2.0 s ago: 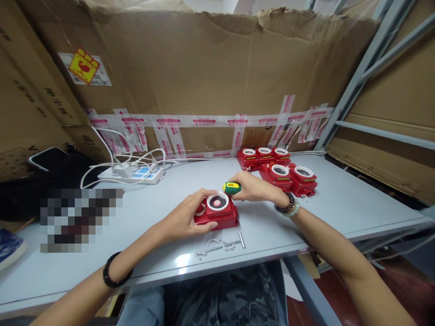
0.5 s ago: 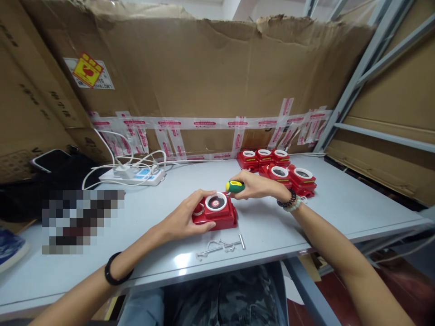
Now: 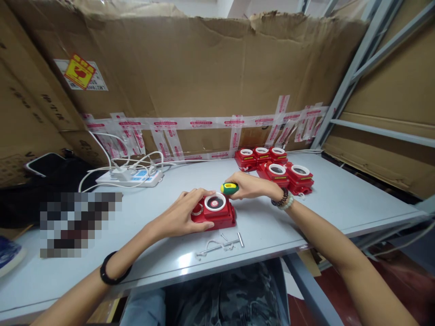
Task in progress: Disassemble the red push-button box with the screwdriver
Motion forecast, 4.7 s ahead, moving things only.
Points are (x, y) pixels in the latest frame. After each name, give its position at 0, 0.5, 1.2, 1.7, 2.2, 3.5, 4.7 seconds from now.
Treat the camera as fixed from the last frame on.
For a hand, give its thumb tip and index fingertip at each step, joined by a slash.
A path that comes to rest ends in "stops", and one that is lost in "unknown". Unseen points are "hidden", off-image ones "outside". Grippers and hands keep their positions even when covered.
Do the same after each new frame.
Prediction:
green and yellow screwdriver: (229, 189) (228, 187) (230, 221) (228, 225) (247, 172) (228, 185) (218, 179)
red box cover with push button: (212, 209) (211, 209) (208, 202) (208, 202) (211, 199) (204, 198) (207, 195)
red box base: (216, 222) (215, 222) (211, 215) (211, 215) (216, 210) (205, 216) (211, 211)
large white ring: (215, 202) (214, 202) (211, 194) (210, 194) (213, 190) (204, 185) (203, 182)
black square plate with red emblem: (215, 204) (214, 203) (211, 196) (210, 196) (213, 192) (204, 187) (203, 184)
left hand: (213, 225)/(216, 197) (213, 225)/(215, 196) (209, 216)/(211, 191) (209, 216)/(210, 191) (215, 210)/(213, 184) (208, 218)/(210, 177) (218, 206)/(206, 177)
right hand: (232, 197)/(237, 194) (228, 196)/(234, 191) (237, 234)/(238, 222) (237, 236)/(239, 225) (244, 145)/(241, 154) (220, 174)/(227, 178) (205, 164)/(217, 163)

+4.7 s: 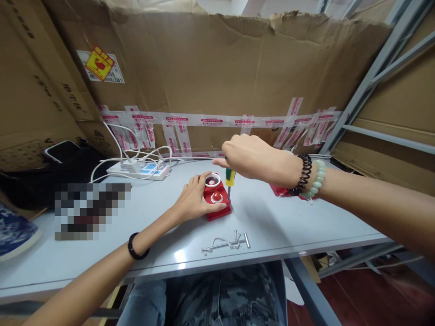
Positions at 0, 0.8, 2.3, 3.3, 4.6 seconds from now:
green and yellow screwdriver: (230, 177) (232, 172) (230, 171) (234, 172) (247, 175)
right hand: (218, 161)/(230, 161) (220, 165)/(227, 158) (226, 170)/(221, 160) (232, 170)/(228, 149) (232, 179)/(231, 174)

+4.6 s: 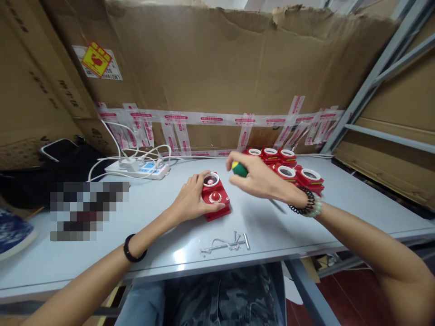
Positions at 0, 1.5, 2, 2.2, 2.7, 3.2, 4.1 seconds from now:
green and yellow screwdriver: (247, 176) (247, 182) (242, 176) (245, 178) (240, 177) (233, 178) (235, 183)
large white ring: (211, 179) (207, 188) stops
black square plate with red emblem: (211, 181) (208, 190) stops
left hand: (223, 205)/(213, 173) (210, 209)/(209, 180) (216, 211)/(218, 184) stops
right hand: (232, 180)/(231, 175) (242, 145)/(247, 160) (239, 145)/(243, 159) (244, 146)/(247, 161) (227, 159)/(236, 164) (225, 169)/(233, 168) (231, 187)/(220, 176)

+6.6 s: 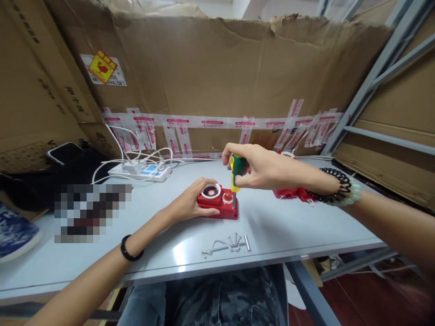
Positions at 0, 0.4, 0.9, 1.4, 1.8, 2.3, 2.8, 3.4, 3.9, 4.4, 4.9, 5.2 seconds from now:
green and yellow screwdriver: (237, 177) (240, 172) (260, 201) (266, 199) (268, 198) (267, 200) (267, 205) (273, 202) (282, 211) (280, 217) (277, 223) (275, 228)
red box cover with push button: (219, 198) (218, 198) (218, 197) (221, 175) (233, 168) (233, 171) (229, 177) (235, 172) (248, 194) (244, 195) (241, 203) (239, 206)
large white ring: (211, 190) (211, 190) (210, 189) (213, 166) (229, 159) (229, 162) (223, 168) (218, 167) (234, 189) (229, 187) (224, 191) (223, 192)
black square plate with red emblem: (211, 192) (211, 192) (210, 191) (212, 192) (210, 190) (154, 189) stops
left hand: (219, 211)/(219, 185) (218, 210)/(219, 185) (218, 209)/(218, 183) (210, 190)/(205, 163) (214, 196)/(218, 186) (163, 187)/(162, 186) (167, 207)/(168, 194) (224, 176)/(228, 154) (234, 204)/(245, 186) (234, 198)/(236, 174) (230, 207)/(234, 179) (229, 203)/(232, 180)
right hand: (234, 181)/(227, 168) (239, 162)/(236, 150) (229, 190)/(225, 184) (231, 193)/(230, 170) (238, 184)/(241, 166) (239, 186)/(243, 168) (237, 194)/(239, 170) (255, 175)/(247, 162) (245, 170)/(236, 193) unknown

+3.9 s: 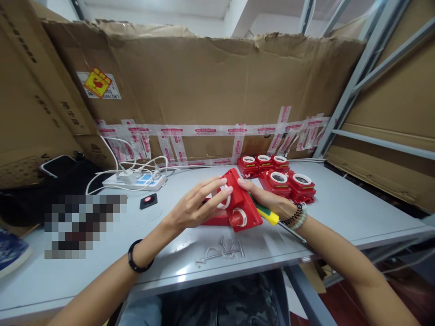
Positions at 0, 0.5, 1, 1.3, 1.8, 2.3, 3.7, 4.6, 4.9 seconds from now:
green and yellow screwdriver: (270, 216) (267, 221) (264, 227) (261, 233) (251, 202) hidden (256, 198) (253, 196) (254, 192)
red box cover with push button: (237, 200) (232, 201) (229, 209) (227, 212) (223, 194) (221, 202) (230, 187) (226, 191) (231, 188)
large white ring: (224, 196) (217, 194) (213, 198) (211, 199) (213, 186) (208, 201) (218, 190) (197, 186) (150, 203)
left hand: (223, 211)/(233, 193) (222, 205)/(223, 181) (218, 214)/(221, 186) (217, 210)/(220, 188) (210, 188)/(215, 182) (211, 181)/(219, 189) (219, 202)/(223, 178) (197, 173)/(203, 182) (161, 207)/(159, 195)

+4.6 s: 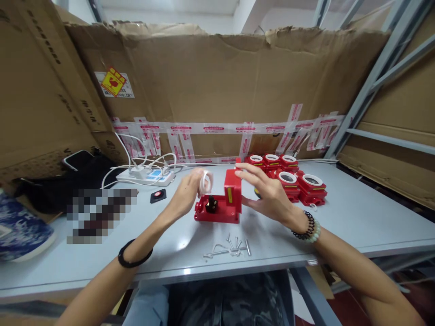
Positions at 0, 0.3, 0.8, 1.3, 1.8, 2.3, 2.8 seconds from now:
green and yellow screwdriver: (261, 195) (262, 191) (265, 200) (274, 221) (266, 213) (258, 220) (206, 195)
red box cover with push button: (233, 189) (239, 186) (240, 179) (238, 201) (220, 200) (212, 189) (185, 168)
red box base: (217, 210) (217, 210) (217, 210) (217, 210) (217, 215) (208, 200) (186, 182)
large white ring: (205, 183) (160, 198) (150, 205) (141, 213) stops
left hand: (205, 170)/(210, 179) (170, 202)/(168, 191) (193, 204)/(195, 173) (226, 211)/(239, 185) (210, 187)/(209, 192) (202, 205)/(199, 197) (183, 196)/(180, 190)
right hand: (242, 193)/(234, 175) (240, 197)/(241, 166) (237, 201)/(237, 167) (236, 184)/(238, 201) (226, 208)/(228, 181) (215, 205)/(225, 198) (174, 175)/(190, 171)

